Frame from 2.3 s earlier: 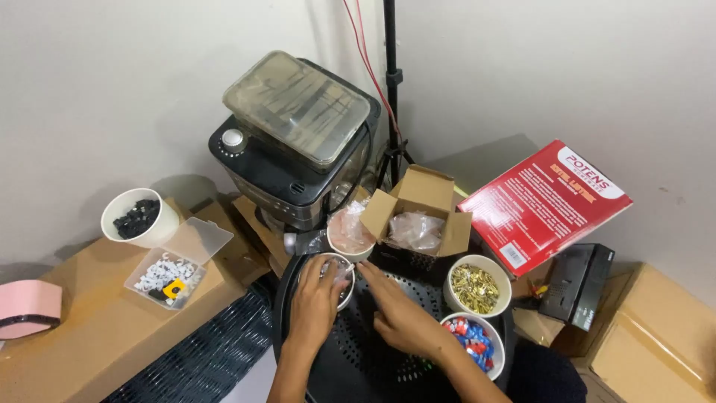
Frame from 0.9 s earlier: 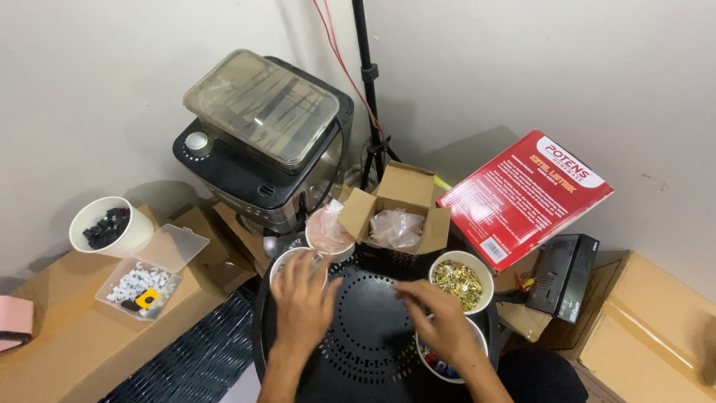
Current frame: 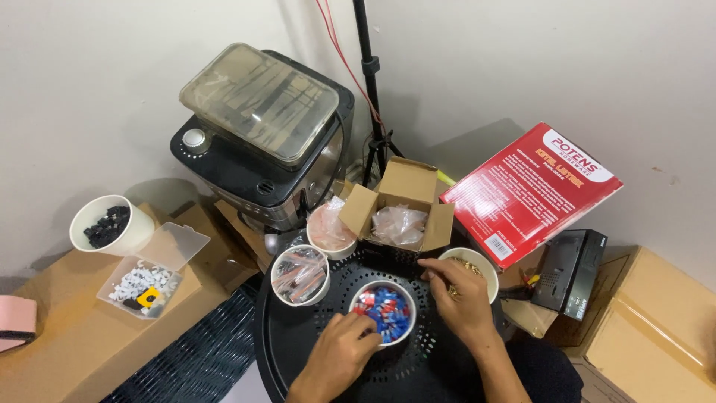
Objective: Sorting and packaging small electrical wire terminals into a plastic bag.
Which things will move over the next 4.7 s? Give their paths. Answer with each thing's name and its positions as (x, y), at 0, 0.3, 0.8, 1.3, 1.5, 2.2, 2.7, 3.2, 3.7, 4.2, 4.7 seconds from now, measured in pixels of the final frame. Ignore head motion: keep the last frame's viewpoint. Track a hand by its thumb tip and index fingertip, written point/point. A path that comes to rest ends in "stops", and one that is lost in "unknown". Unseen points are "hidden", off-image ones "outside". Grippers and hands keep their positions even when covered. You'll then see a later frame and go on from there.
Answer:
white paper cup of red and blue terminals: (383, 312) (362, 314) (360, 313) (360, 303) (362, 297) (363, 289) (361, 300) (370, 306) (387, 308) (395, 311) (401, 313)
left hand: (383, 344)/(375, 343) (368, 348)/(366, 343) (377, 343)/(380, 308) (382, 336)/(381, 300) (380, 330)/(384, 293) (386, 314)/(384, 293) (371, 330)/(382, 313) (374, 332)/(388, 317) (392, 337)/(401, 328) (403, 351)/(400, 317) (408, 353)/(402, 317)
right hand: (433, 273)/(420, 262) (418, 274)/(406, 264) (406, 279)/(396, 269) (408, 280)/(398, 270) (408, 283)/(398, 272) (403, 285)/(395, 275) (396, 290)/(387, 280) (381, 309)/(373, 280) (386, 362)/(394, 285) (394, 351)/(404, 285) (399, 353)/(410, 283)

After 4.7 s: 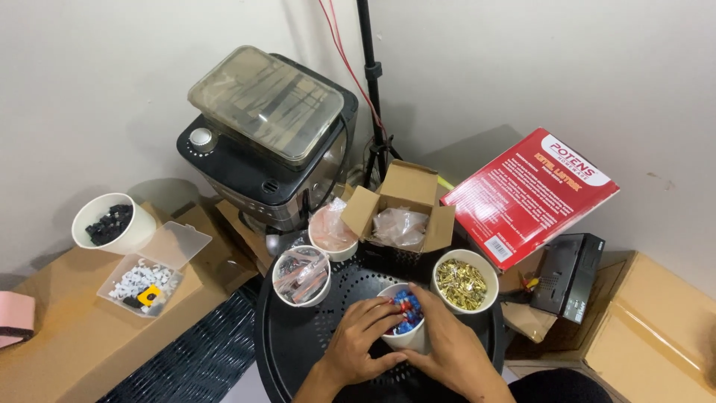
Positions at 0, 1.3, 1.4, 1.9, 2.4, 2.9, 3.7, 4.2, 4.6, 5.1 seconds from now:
left hand: (409, 353)/(403, 318) (406, 349)/(393, 305) (405, 347)/(391, 304) (401, 346)/(388, 301) (395, 344)/(390, 304) (388, 352)/(401, 309) (384, 330)/(382, 295) (386, 351)/(402, 315) (386, 341)/(393, 302) (381, 328)/(379, 295)

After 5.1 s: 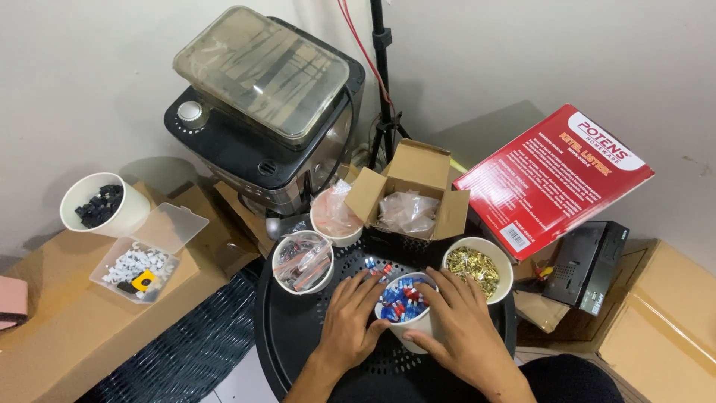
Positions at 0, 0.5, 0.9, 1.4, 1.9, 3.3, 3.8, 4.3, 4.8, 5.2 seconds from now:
left hand: (387, 321)/(385, 284) (392, 340)/(404, 300) (390, 325)/(393, 289) (394, 354)/(410, 300) (392, 333)/(394, 290) (384, 319)/(388, 296) (382, 318)/(387, 298) (388, 319)/(391, 290) (381, 324)/(389, 315) (379, 334)/(391, 319)

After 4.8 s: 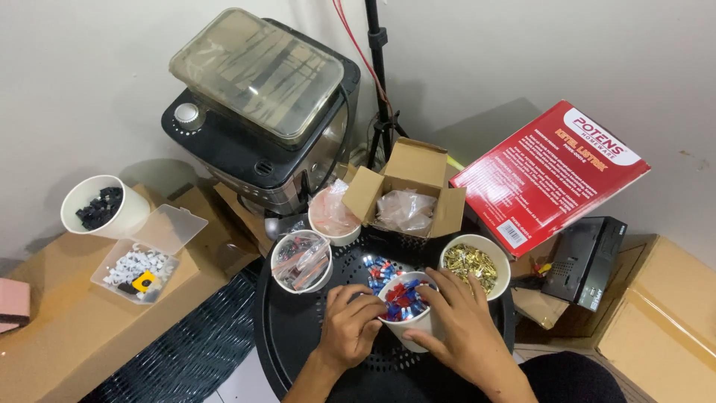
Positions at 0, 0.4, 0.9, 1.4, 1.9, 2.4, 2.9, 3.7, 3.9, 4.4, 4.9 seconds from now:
white paper cup of red and blue terminals: (406, 306) (409, 305) (406, 306) (408, 305) (408, 306) (408, 310) (383, 309) (320, 327) (318, 325) (309, 319) (302, 323)
small pile of red and blue wire terminals: (381, 272) (381, 272) (381, 272) (381, 272) (381, 272) (381, 272) (381, 272) (370, 288) (369, 292) (367, 293) (377, 298)
left hand: (379, 320)/(387, 313) (376, 331)/(388, 316) (380, 319)/(389, 294) (389, 327)/(396, 296) (394, 341)/(404, 289) (403, 338)/(404, 302) (400, 350)/(361, 266) (343, 353)/(296, 310) (344, 352)/(304, 312) (333, 342)/(298, 304) (399, 333)/(368, 284)
right hand: (406, 336)/(418, 291) (407, 334)/(418, 289) (407, 335)/(418, 291) (407, 335)/(420, 292) (407, 337)/(417, 293) (409, 344)/(433, 324) (389, 349)/(409, 334) (354, 324)/(358, 279) (352, 320)/(348, 275) (357, 315)/(356, 280) (380, 301)/(373, 278)

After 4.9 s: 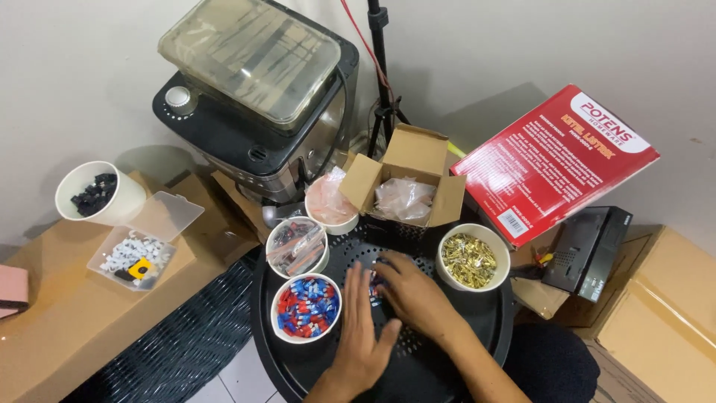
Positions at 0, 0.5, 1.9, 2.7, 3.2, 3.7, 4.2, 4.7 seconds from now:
small pile of red and blue wire terminals: (376, 285) (385, 280) (389, 276) (381, 280) (377, 283) (363, 286) (377, 282) (377, 282)
left hand: (397, 321)/(366, 272) (396, 301)/(371, 258) (400, 289)/(393, 250) (406, 296)/(398, 255) (403, 297)/(396, 253) (393, 275)/(393, 269) (340, 230)/(341, 215) (326, 219)/(333, 209)
right hand: (379, 288)/(373, 265) (392, 292)/(387, 260) (396, 302)/(390, 255) (407, 289)/(392, 264) (409, 292)/(388, 260) (385, 280)/(383, 276) (381, 290)/(379, 267) (380, 290)/(377, 265)

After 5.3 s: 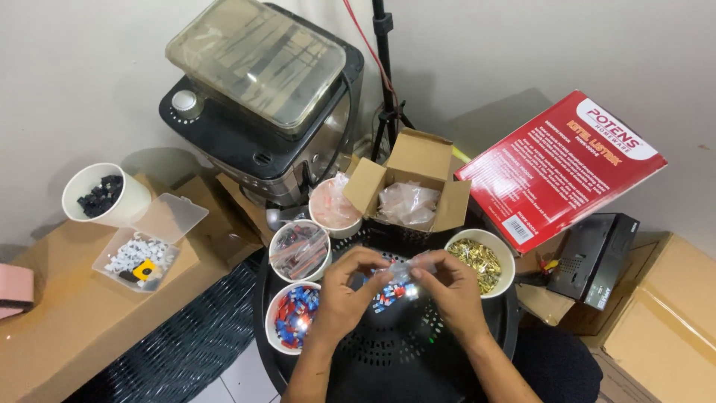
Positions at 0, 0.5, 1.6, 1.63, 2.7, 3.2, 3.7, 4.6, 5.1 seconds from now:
small clear plastic zip bag: (403, 274) (386, 269) (394, 272) (393, 272) (391, 275) (391, 273) (389, 293) (399, 276) (395, 279)
left hand: (391, 272)/(390, 268) (381, 268)/(387, 247) (385, 275)/(386, 260) (388, 279)/(385, 258) (405, 286)/(388, 256) (401, 282)/(390, 258) (399, 294)/(402, 266) (389, 279)/(384, 258) (380, 264)/(374, 266)
right hand: (412, 270)/(411, 266) (389, 275)/(384, 266) (409, 269)/(405, 259) (408, 269)/(405, 259) (403, 271)/(399, 261) (405, 273)/(393, 268) (380, 300)/(381, 305) (396, 281)/(388, 280) (390, 288)/(387, 289)

